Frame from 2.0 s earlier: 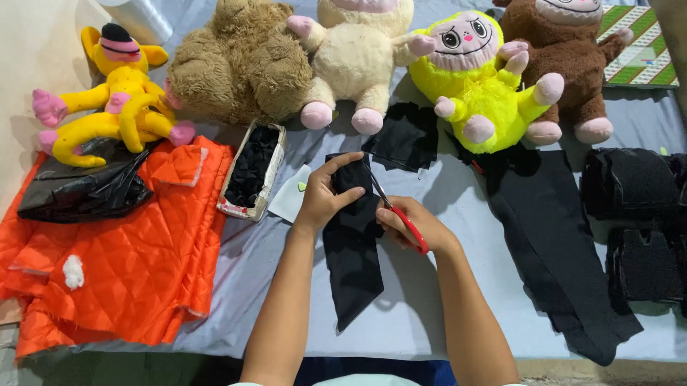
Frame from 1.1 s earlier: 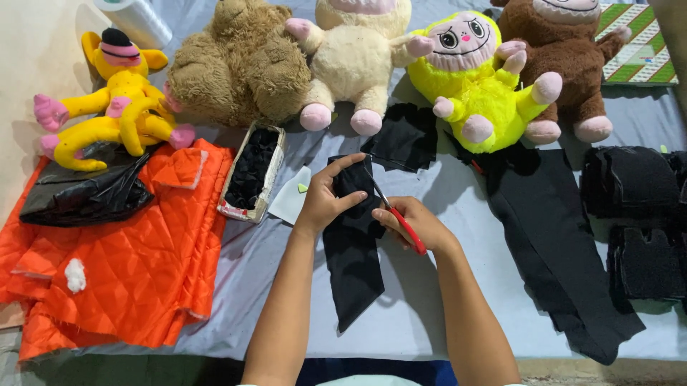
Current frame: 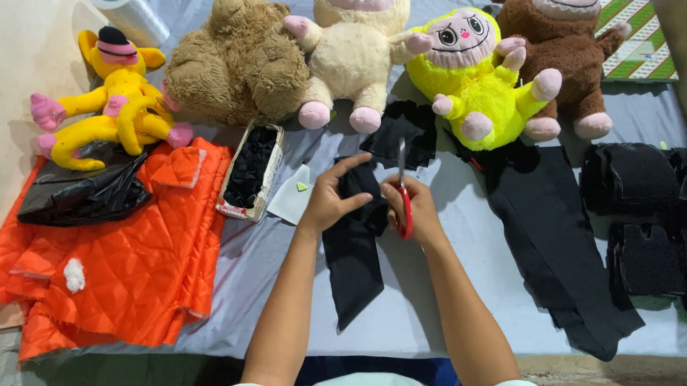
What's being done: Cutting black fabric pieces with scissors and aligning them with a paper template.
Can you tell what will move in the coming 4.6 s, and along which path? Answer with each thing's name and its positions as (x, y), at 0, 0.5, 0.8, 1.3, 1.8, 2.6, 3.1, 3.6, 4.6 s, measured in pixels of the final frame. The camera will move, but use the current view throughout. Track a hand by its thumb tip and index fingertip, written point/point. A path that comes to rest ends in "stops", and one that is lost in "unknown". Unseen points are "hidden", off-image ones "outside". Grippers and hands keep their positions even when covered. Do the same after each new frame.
red-handled scissors: (403, 189) (410, 186) (411, 187) (390, 210) (393, 206) (394, 204) (393, 203) (393, 203) (428, 187)
small black fabric piece: (362, 187) (369, 194) (357, 186) (352, 178) (360, 179) (362, 179) (362, 178) (362, 178) (388, 190)
left hand: (373, 197)/(368, 155) (372, 177)/(376, 169) (347, 164)/(359, 155) (365, 181)/(359, 150) (375, 184)/(369, 152) (379, 187)/(371, 153) (380, 187)/(370, 151) (380, 187)/(370, 150) (383, 194)/(370, 150)
right hand: (381, 187)/(382, 189) (386, 184)/(389, 183) (392, 184)/(390, 196) (372, 208)/(378, 225) (373, 201)/(381, 221) (374, 200)/(381, 220) (374, 199)/(382, 219) (374, 202)/(381, 220) (413, 181)/(408, 178)

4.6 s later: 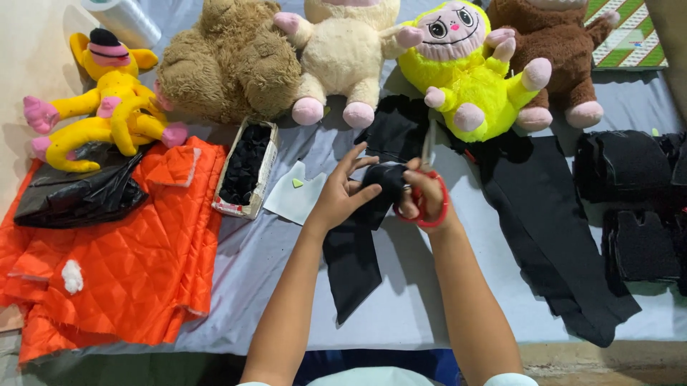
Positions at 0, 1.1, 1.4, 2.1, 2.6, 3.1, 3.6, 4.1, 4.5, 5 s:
red-handled scissors: (423, 180) (412, 178) (405, 179) (381, 207) (384, 201) (383, 201) (382, 200) (392, 197) (409, 180) (423, 174)
small black fabric piece: (383, 183) (368, 178) (363, 180) (331, 157) (340, 161) (342, 162) (340, 161) (339, 159) (368, 181) (387, 189)
left hand: (378, 187)/(364, 145) (354, 167)/(362, 153) (370, 169)/(367, 155) (331, 152)/(322, 137) (346, 167)/(334, 138) (347, 168)/(334, 136) (346, 167)/(331, 136) (344, 166)/(330, 135) (366, 187)/(354, 137) (361, 181)/(373, 156)
right hand: (407, 174)/(403, 171) (386, 175)/(390, 177) (380, 175)/(383, 179) (364, 201)/(363, 226) (363, 198)/(364, 212) (363, 201)/(367, 214) (365, 203)/(368, 214) (372, 199)/(377, 212) (388, 176)/(388, 176) (404, 175)/(399, 166)

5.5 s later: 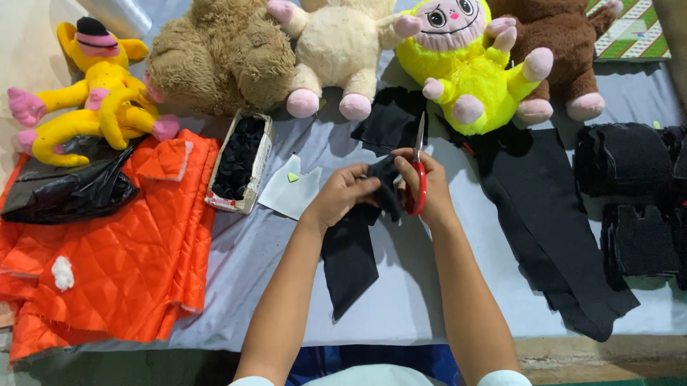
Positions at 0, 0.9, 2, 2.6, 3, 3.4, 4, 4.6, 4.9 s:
red-handled scissors: (418, 165) (420, 168) (416, 171) (410, 169) (404, 171) (408, 170) (378, 198) (374, 204) (387, 183)
small black fabric piece: (384, 183) (375, 171) (378, 205) (350, 166) (354, 173) (359, 167) (319, 142) (324, 143) (331, 148)
left hand: (380, 181)/(385, 179) (357, 169)/(363, 168) (392, 210)/(380, 222) (345, 177)/(351, 165) (360, 161)/(360, 164) (376, 170)/(371, 159) (337, 153)/(327, 136) (342, 151)/(330, 142) (348, 149)/(342, 143)
right hand: (397, 160)/(393, 154) (403, 177)/(397, 168) (395, 176)/(388, 154) (389, 162)/(383, 154) (378, 178)/(380, 173) (383, 172)/(384, 166) (361, 203)/(363, 215) (351, 209)/(356, 215) (362, 184)/(365, 168)

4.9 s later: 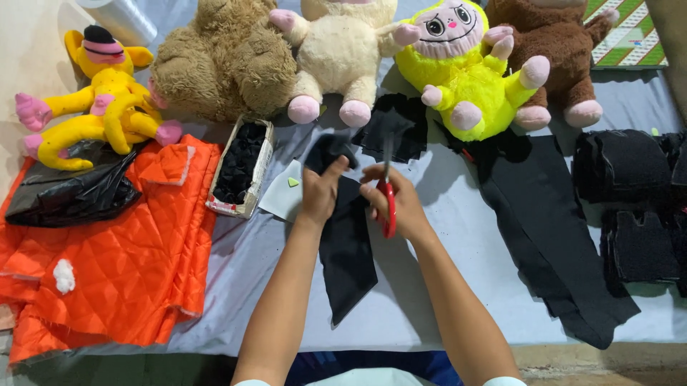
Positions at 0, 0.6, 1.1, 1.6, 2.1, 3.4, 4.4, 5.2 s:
red-handled scissors: (386, 187) (401, 178) (403, 176) (399, 178) (396, 180) (386, 190) (376, 201) (374, 201)
small black fabric piece: (331, 152) (362, 168) (334, 172) (351, 173) (364, 171) (328, 151) (338, 151) (336, 151)
left hand: (347, 153)/(341, 147) (346, 162)/(368, 151) (306, 153)/(323, 165) (362, 162)/(354, 140) (377, 168)/(374, 151) (340, 155)/(324, 129) (352, 170)/(330, 129) (348, 167)/(324, 124)
right hand: (361, 188)/(364, 172) (378, 179)/(378, 175) (380, 177)/(381, 169) (376, 178)/(378, 171) (370, 185)/(371, 176) (379, 189)/(368, 204) (356, 201)/(358, 210) (355, 205)/(360, 215)

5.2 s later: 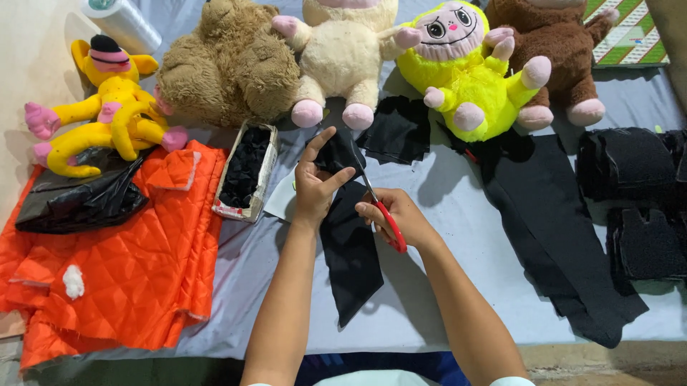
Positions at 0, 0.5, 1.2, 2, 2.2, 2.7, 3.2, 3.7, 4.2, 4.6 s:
red-handled scissors: (378, 203) (378, 202) (381, 199) (384, 200) (384, 199) (384, 198) (384, 196) (385, 196) (385, 195) (399, 184)
small black fabric piece: (339, 153) (338, 153) (347, 159) (353, 162) (355, 164) (356, 164) (357, 163) (358, 163) (356, 162) (356, 172)
left hand: (351, 170)/(327, 128) (353, 169)/(328, 128) (363, 181)/(344, 135) (368, 185)/(347, 136) (373, 187)/(352, 137) (378, 187)/(353, 138) (375, 185)/(350, 138) (376, 186)/(351, 138) (370, 185)/(347, 136) (367, 193)/(355, 142)
right hand: (360, 207)/(364, 217) (358, 205)/(362, 215) (371, 197)/(370, 220) (364, 198)/(369, 216) (364, 199)/(369, 214) (363, 197)/(371, 212) (362, 193)/(373, 213) (364, 191)/(372, 211) (366, 189)/(370, 209) (380, 174)/(377, 184)

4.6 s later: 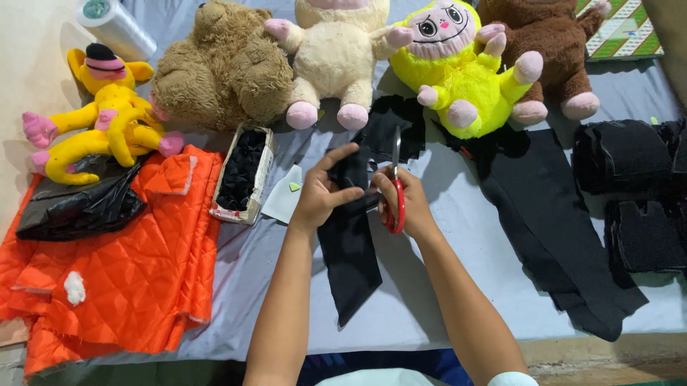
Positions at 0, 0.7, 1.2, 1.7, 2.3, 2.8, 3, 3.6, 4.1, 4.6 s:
red-handled scissors: (395, 182) (401, 177) (376, 199) (378, 200) (378, 199) (380, 198) (380, 198) (407, 176) (407, 176) (383, 199)
small black fabric piece: (352, 172) (358, 178) (328, 160) (341, 163) (346, 166) (345, 165) (345, 165) (359, 175) (367, 180) (337, 163)
left hand: (363, 192)/(350, 143) (358, 170)/(373, 163) (339, 162)/(327, 137) (356, 168)/(337, 134) (363, 172)/(344, 138) (363, 173)/(342, 136) (362, 172)/(342, 137) (376, 189)/(363, 147) (361, 173)/(375, 166) (347, 164)/(339, 139)
right hand: (375, 173)/(373, 183) (379, 185)/(380, 178) (359, 206)/(363, 215) (356, 202)/(368, 214) (358, 198)/(371, 214) (359, 197)/(372, 214) (359, 198)/(372, 215) (387, 170)/(381, 171) (382, 178)/(385, 177) (368, 201)/(376, 221)

